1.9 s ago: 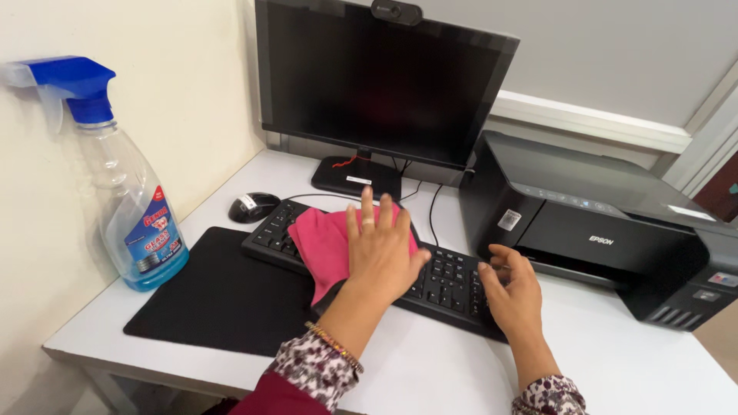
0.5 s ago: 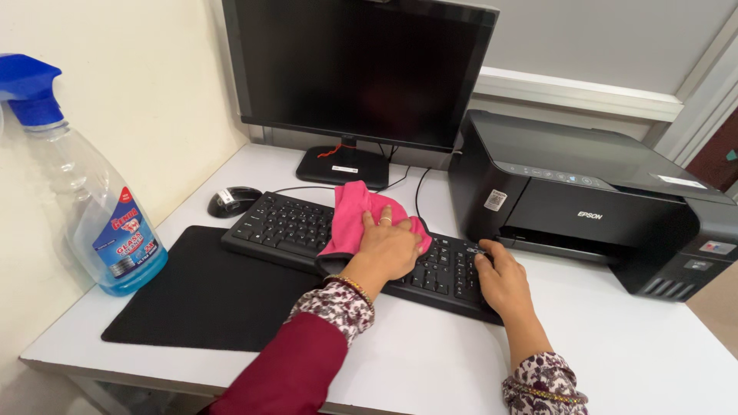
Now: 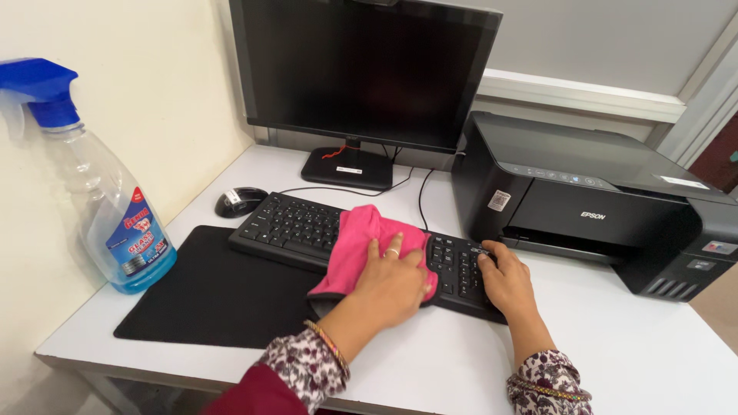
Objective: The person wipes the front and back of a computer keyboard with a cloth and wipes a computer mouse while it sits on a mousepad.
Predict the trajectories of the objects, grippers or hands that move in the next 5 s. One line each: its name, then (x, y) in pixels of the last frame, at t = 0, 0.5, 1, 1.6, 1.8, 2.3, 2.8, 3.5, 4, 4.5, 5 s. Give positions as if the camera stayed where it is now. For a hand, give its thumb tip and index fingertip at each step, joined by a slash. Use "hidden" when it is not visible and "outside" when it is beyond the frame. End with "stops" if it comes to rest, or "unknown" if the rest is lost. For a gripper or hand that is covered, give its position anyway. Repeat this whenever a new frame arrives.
pink and grey cloth: (371, 256) (408, 267) (424, 238) (437, 249) (393, 235) (286, 211) (293, 223) (432, 273) (435, 261) (471, 251) (527, 243)
left hand: (426, 288)/(414, 283) (467, 301)/(455, 284) (465, 267)/(460, 246) (489, 283)/(483, 264) (445, 260)/(435, 240) (334, 214)/(321, 194) (335, 223)/(331, 207) (477, 272)/(474, 257) (359, 216)/(348, 201) (263, 223)/(242, 213) (203, 198)/(203, 192)
right hand: (484, 254)/(486, 243) (486, 254)/(489, 242) (498, 260)/(497, 238) (514, 238)/(506, 238) (483, 253)/(487, 249) (483, 254)/(484, 252) (484, 253)/(484, 252) (492, 238)/(486, 237) (460, 268)/(480, 249) (494, 261)/(510, 255) (567, 265)/(565, 260)

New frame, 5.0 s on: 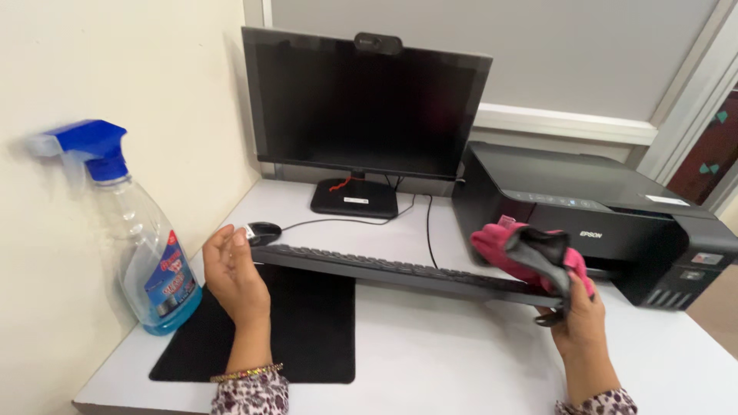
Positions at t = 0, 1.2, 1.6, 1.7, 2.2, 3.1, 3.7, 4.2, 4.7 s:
black keyboard: (401, 274) (416, 264) (410, 267) (408, 264) (402, 250) (418, 253) (417, 255) (415, 255) (411, 254)
pink and grey cloth: (533, 256) (562, 256) (570, 265) (560, 252) (494, 223) (307, 237) (452, 294) (528, 294) (412, 300)
left hand: (239, 234)/(235, 228) (260, 233)/(281, 229) (277, 226)/(263, 211) (280, 224)/(256, 203) (278, 219)/(282, 216) (268, 229)/(277, 216) (279, 229)/(294, 231) (278, 230)/(278, 233) (276, 229)/(279, 235)
right hand: (573, 274)/(570, 270) (596, 262)/(597, 257) (612, 264)/(610, 245) (610, 247)/(625, 236) (489, 241)/(514, 223) (297, 290)/(293, 236) (480, 287)/(485, 259) (535, 285)/(561, 266) (419, 307)/(435, 264)

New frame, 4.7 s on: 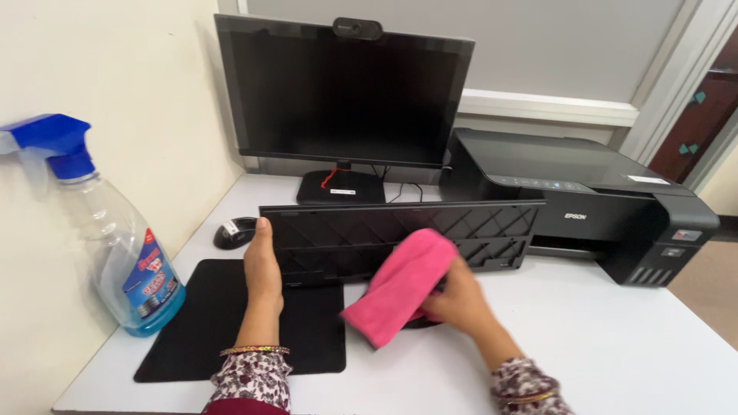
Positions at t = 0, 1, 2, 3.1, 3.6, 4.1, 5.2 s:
black keyboard: (400, 241) (415, 239) (406, 241) (397, 249) (399, 248) (420, 234) (495, 158)
pink and grey cloth: (404, 286) (338, 258) (414, 349) stops
left hand: (262, 220)/(267, 226) (263, 219)/(271, 224) (268, 222)/(270, 229) (221, 236)/(264, 231) (220, 246)/(271, 240) (205, 243)/(246, 210) (518, 178)/(436, 163)
right hand: (410, 292)/(424, 249) (368, 233)/(350, 198) (539, 276)/(517, 262) (559, 237)/(533, 245) (571, 236)/(545, 240) (612, 240)/(586, 217) (551, 134)/(543, 148)

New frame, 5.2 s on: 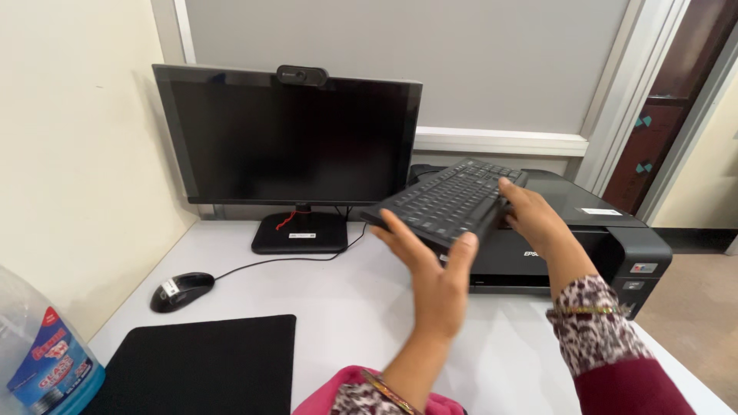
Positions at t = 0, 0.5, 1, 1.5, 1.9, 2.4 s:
black keyboard: (452, 202) (495, 206) (514, 209) stops
pink and grey cloth: (369, 394) (369, 394) (369, 394) outside outside (362, 387)
black mousepad: (198, 371) (198, 371) (198, 371) (198, 371) (200, 382) (241, 290)
left hand: (466, 233)/(383, 216) (521, 274)/(460, 244) (506, 283)/(481, 263) outside/(270, 405) outside (168, 249)/(168, 246)
right hand: (504, 178)/(500, 190) (502, 268)/(500, 242) (530, 295)/(532, 270) outside (357, 397)/(361, 360) (352, 364)/(372, 296)

